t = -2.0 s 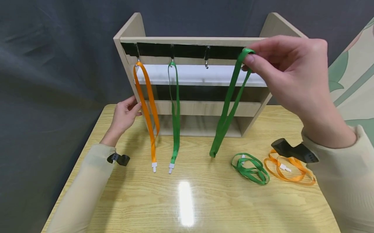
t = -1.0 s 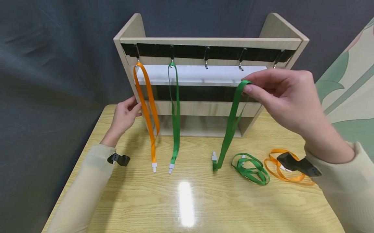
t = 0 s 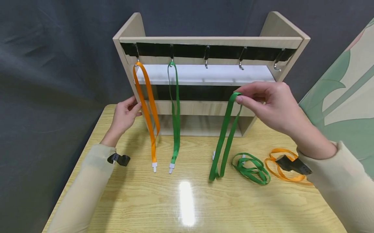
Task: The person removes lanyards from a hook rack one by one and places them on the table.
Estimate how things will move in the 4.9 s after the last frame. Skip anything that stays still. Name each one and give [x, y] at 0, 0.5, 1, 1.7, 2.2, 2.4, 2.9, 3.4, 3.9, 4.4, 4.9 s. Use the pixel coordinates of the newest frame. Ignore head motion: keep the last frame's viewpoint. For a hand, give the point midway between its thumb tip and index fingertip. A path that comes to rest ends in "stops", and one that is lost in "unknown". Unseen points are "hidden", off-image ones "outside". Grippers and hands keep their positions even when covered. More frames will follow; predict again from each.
green lanyard: [221, 142] [219, 148] [217, 153] [216, 161] [216, 163] [216, 164] [215, 165] [216, 167] [216, 168] stops
right hand: [240, 98] [235, 101] [231, 107] [229, 121] [226, 123] [226, 124] [228, 132] [229, 144] [228, 160] [225, 171] [224, 177]

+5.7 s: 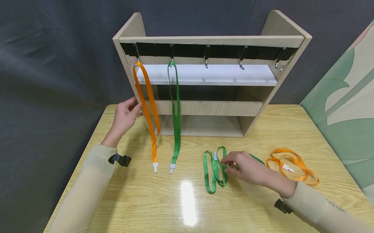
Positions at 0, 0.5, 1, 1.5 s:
right hand: [227, 168] [217, 144] [199, 110] [186, 85]

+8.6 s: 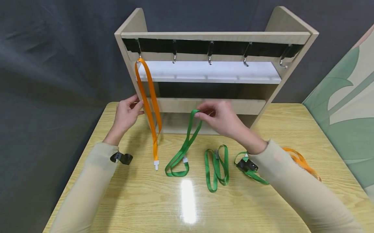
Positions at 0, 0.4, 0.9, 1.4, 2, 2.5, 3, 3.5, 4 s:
green lanyard: [183, 151] [182, 154] [175, 160] [175, 161] [176, 161] stops
right hand: [199, 114] [190, 129] [185, 150] [184, 161] [184, 172] [183, 162] [167, 108] [149, 73] [147, 73]

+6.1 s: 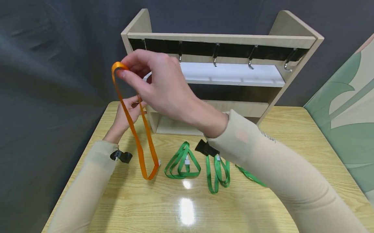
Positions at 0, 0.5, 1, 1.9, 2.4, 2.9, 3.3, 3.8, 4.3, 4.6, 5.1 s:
orange lanyard: [139, 129] [143, 142] [145, 150] [152, 175] [148, 175] [149, 177] [148, 181] stops
right hand: [123, 74] [130, 97] [138, 106] [149, 133] [150, 135] [159, 139] [157, 150] [160, 155] [163, 153] [168, 149] [188, 133]

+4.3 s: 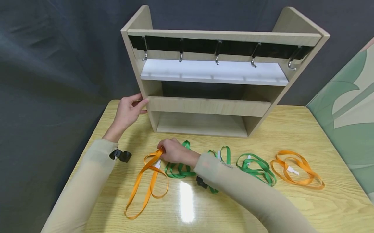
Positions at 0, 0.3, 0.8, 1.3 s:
right hand: [163, 152] [168, 148] [189, 133] [244, 126]

